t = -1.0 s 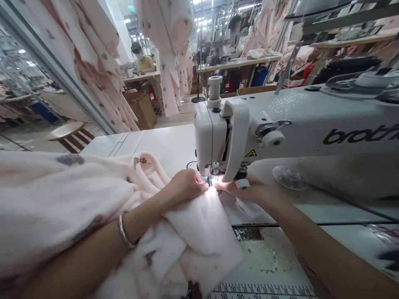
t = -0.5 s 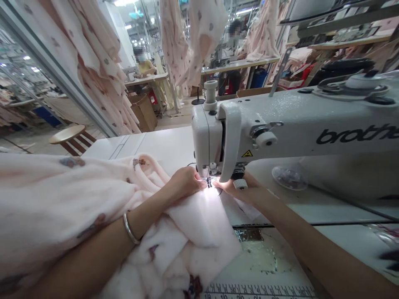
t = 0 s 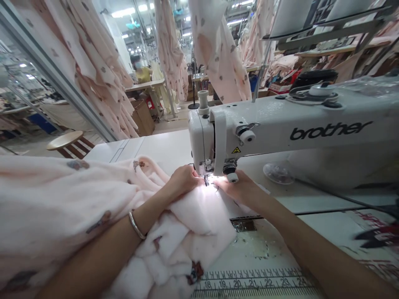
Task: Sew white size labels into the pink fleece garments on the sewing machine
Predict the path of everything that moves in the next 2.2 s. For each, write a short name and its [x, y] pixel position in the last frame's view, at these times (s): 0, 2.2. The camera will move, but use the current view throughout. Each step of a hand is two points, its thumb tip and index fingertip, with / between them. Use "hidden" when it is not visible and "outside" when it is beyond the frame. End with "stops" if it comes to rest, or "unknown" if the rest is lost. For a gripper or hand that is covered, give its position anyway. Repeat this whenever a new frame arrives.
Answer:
pink fleece garment: [118, 220] [109, 215]
left hand: [202, 181]/[191, 183] [194, 173]/[192, 175]
right hand: [213, 181]/[218, 184] [221, 212]/[202, 203]

